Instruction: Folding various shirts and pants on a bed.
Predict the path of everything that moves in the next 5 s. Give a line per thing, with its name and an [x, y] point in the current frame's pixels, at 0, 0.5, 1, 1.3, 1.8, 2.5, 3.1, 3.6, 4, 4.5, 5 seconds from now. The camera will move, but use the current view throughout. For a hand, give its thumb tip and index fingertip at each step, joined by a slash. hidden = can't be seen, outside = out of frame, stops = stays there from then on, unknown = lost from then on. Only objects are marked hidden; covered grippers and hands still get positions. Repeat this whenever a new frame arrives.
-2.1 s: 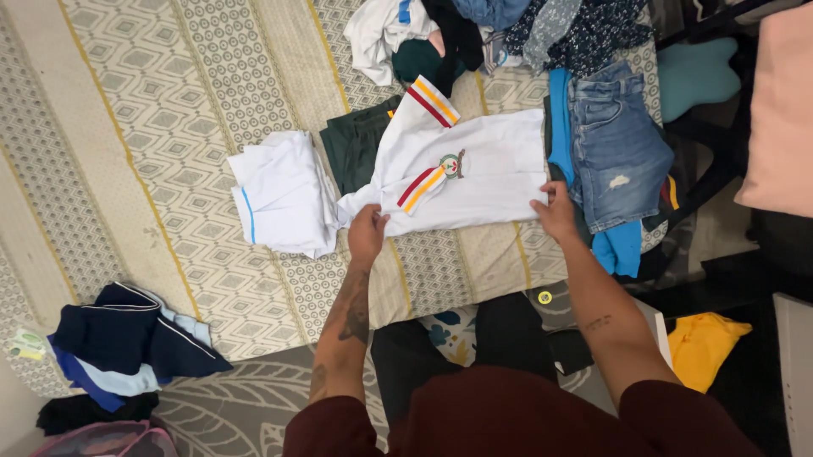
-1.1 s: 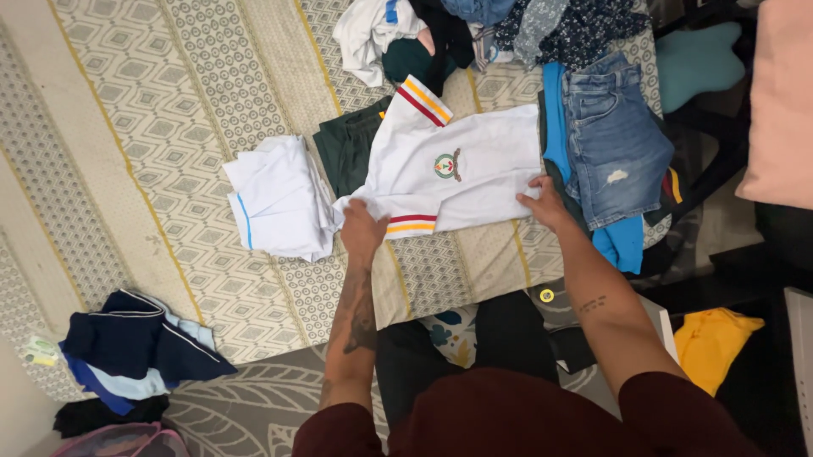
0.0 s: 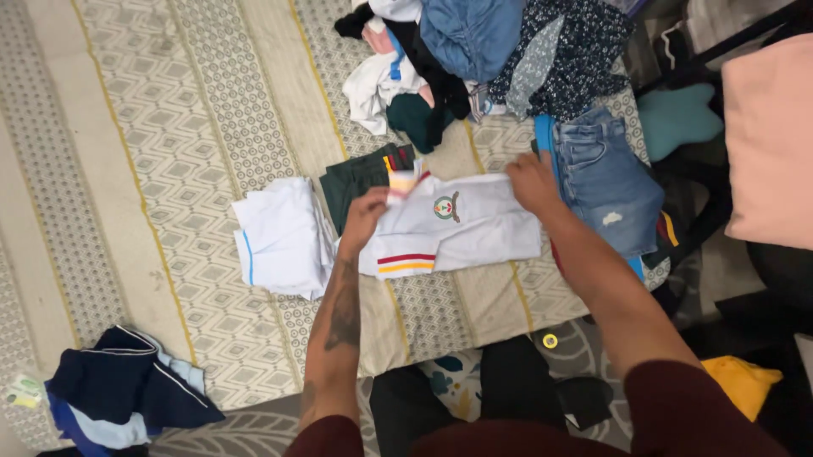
white polo shirt with striped cuffs: [451, 226] [447, 225] [444, 222] [445, 220] [439, 225] [412, 230] [409, 233] [314, 230] [294, 223] [284, 234] [284, 234]
left hand: [387, 208]/[391, 204] [392, 235]/[390, 223] [419, 249]/[427, 244] [407, 213]/[407, 200] [501, 267]/[475, 205] [389, 226]/[373, 226] [383, 241]/[366, 235] [281, 271]/[270, 268] [308, 272]/[303, 270] [341, 240]/[304, 216] [418, 132]/[399, 93]
right hand: [519, 176]/[510, 173] [523, 214]/[532, 200] [515, 197]/[535, 178] [513, 199]/[530, 185] [511, 194]/[524, 191] [435, 225]/[447, 212] [434, 236]/[447, 219] [337, 210]/[336, 180] [347, 241]/[347, 216] [464, 250]/[490, 220] [477, 222]/[493, 180]

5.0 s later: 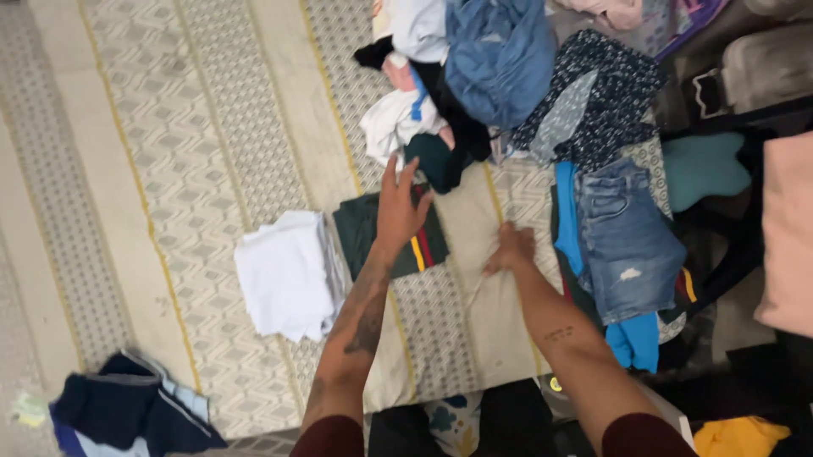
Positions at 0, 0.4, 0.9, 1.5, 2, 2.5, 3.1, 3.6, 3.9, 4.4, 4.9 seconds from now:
white polo shirt with striped cuffs: [419, 28] [419, 28] [426, 18] [417, 209] [472, 393] outside outside outside outside outside outside
left hand: [431, 194]/[415, 158] [436, 71]/[418, 40] [403, 20]/[399, 5] [461, 378]/[465, 374] [398, 392]/[396, 349] outside outside outside outside outside outside
right hand: [487, 275]/[505, 232] [483, 272]/[501, 236] [480, 274]/[496, 238] [470, 273]/[462, 268] outside/[460, 422] outside/[565, 394] [542, 433]/[542, 431] outside outside outside outside

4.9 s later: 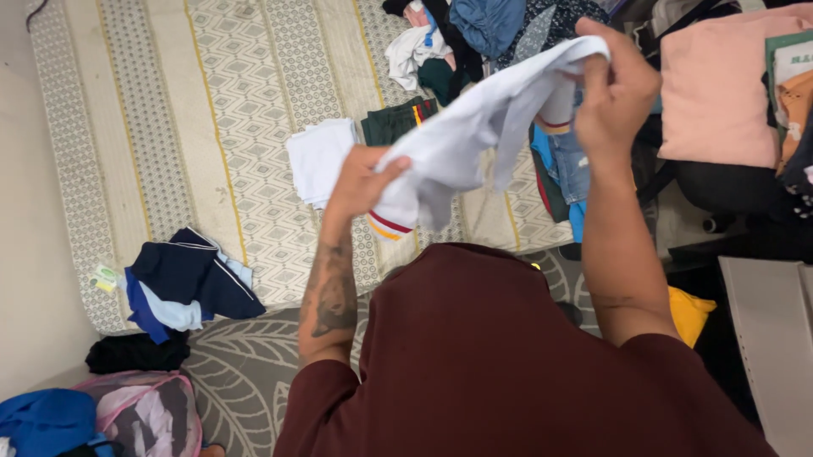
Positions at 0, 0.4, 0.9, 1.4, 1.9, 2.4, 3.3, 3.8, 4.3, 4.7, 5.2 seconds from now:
white polo shirt with striped cuffs: [476, 127] [531, 121] [595, 136] [609, 117] [582, 110] [503, 94] [442, 141] [450, 165] [446, 154] [445, 147] [450, 154]
left hand: [410, 164]/[413, 165] [442, 211]/[432, 196] [485, 198]/[489, 184] [468, 151]/[482, 135] [463, 153]/[463, 143] [452, 202]/[450, 198] [392, 208]/[389, 199] [401, 244]/[399, 242] [397, 174]/[389, 160] [381, 162]/[377, 151] [392, 141]/[384, 138]
right hand: [591, 46]/[586, 28] [618, 56]/[610, 33] [740, 73]/[668, 81] [777, 40]/[693, 54] [716, 21]/[690, 44] [406, 36]/[407, 29] [498, 203]/[506, 203] [515, 211]/[530, 204] [510, 170]/[522, 154] [502, 150]/[512, 136] [498, 139]/[501, 136]

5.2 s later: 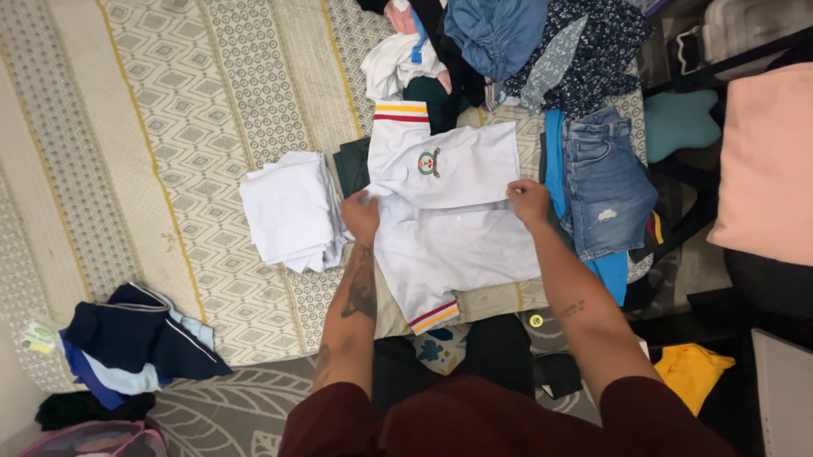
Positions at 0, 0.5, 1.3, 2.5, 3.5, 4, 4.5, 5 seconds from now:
white polo shirt with striped cuffs: [447, 209] [446, 208] [443, 217] [439, 192] [433, 193] [440, 196] stops
left hand: [375, 195]/[365, 190] [375, 201]/[341, 191] [363, 239]/[350, 228] [376, 241]/[365, 232] [371, 177]/[352, 161] [370, 168]/[360, 159] [369, 209]/[367, 202] [374, 164]/[371, 159]
right hand: [506, 190]/[509, 185] [514, 192]/[516, 188] [513, 232]/[524, 221] [503, 221]/[518, 189] [484, 190]/[501, 182] [491, 148]/[492, 132] [514, 199]/[511, 196] [509, 162]/[506, 158]

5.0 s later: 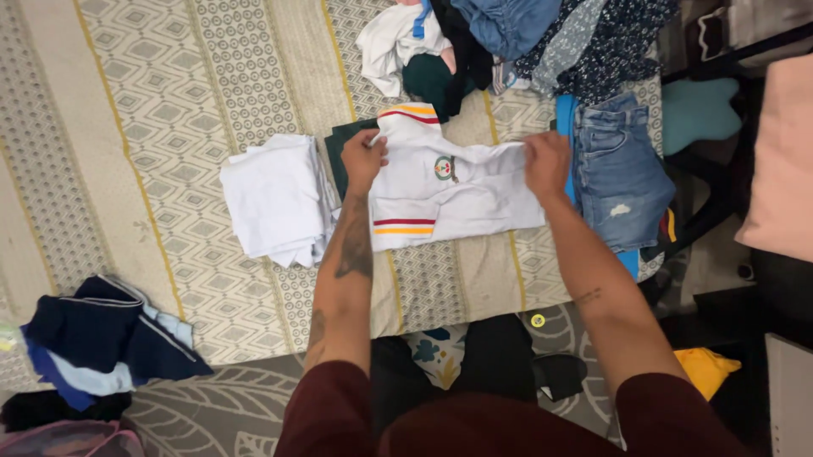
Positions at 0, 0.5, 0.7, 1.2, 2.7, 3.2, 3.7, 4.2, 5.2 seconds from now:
white polo shirt with striped cuffs: [451, 188] [452, 202] [450, 204] [450, 196] [450, 203] [452, 204] [453, 199] [457, 199] [417, 207]
left hand: [383, 143]/[380, 138] [391, 223]/[380, 199] [401, 217]/[389, 197] [384, 190]/[370, 180] [380, 204]/[387, 188] [394, 196]/[391, 190] [395, 183]/[383, 169] [482, 224]/[459, 173] [376, 207]/[380, 203]
right hand: [528, 147]/[525, 143] [519, 186]/[535, 166] [513, 182]/[527, 150] [525, 157]/[537, 153] [529, 181]/[524, 176] [474, 186]/[465, 171] [506, 174]/[531, 158] [522, 169]/[538, 160] [382, 221]/[386, 202]

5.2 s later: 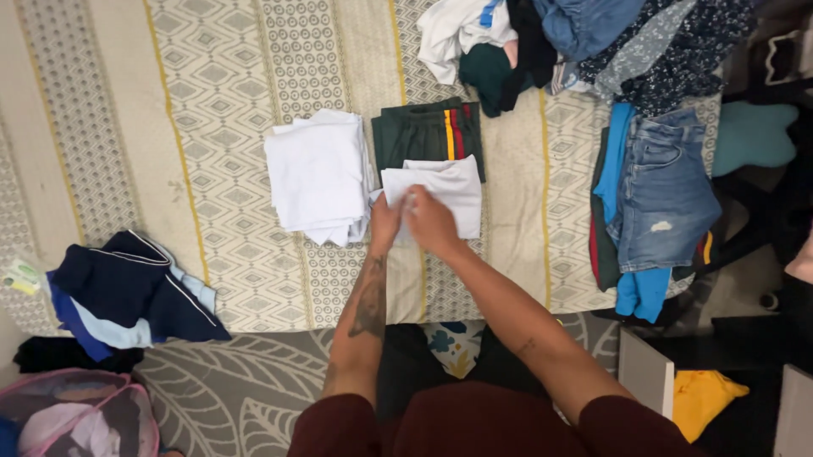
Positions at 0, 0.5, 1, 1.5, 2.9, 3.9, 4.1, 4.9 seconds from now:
white polo shirt with striped cuffs: [438, 198] [432, 200] [437, 200] [402, 199] [303, 186] stops
small white garment: [451, 34] [451, 34] [451, 34] [451, 34] [451, 34] [408, 83] [402, 174] [493, 293]
left hand: [398, 194]/[402, 190] [408, 197]/[370, 188] [413, 207]/[377, 176] [366, 250]/[363, 217] [413, 150]/[397, 148] [378, 91]/[372, 75] [404, 159]/[392, 137] [402, 313]/[386, 293]
right hand: [407, 208]/[413, 189] [459, 193]/[488, 169] [448, 211]/[451, 192] [376, 205]/[365, 186] [491, 219]/[511, 207] [499, 224]/[521, 211] [504, 223]/[522, 210] [574, 273]/[570, 248]

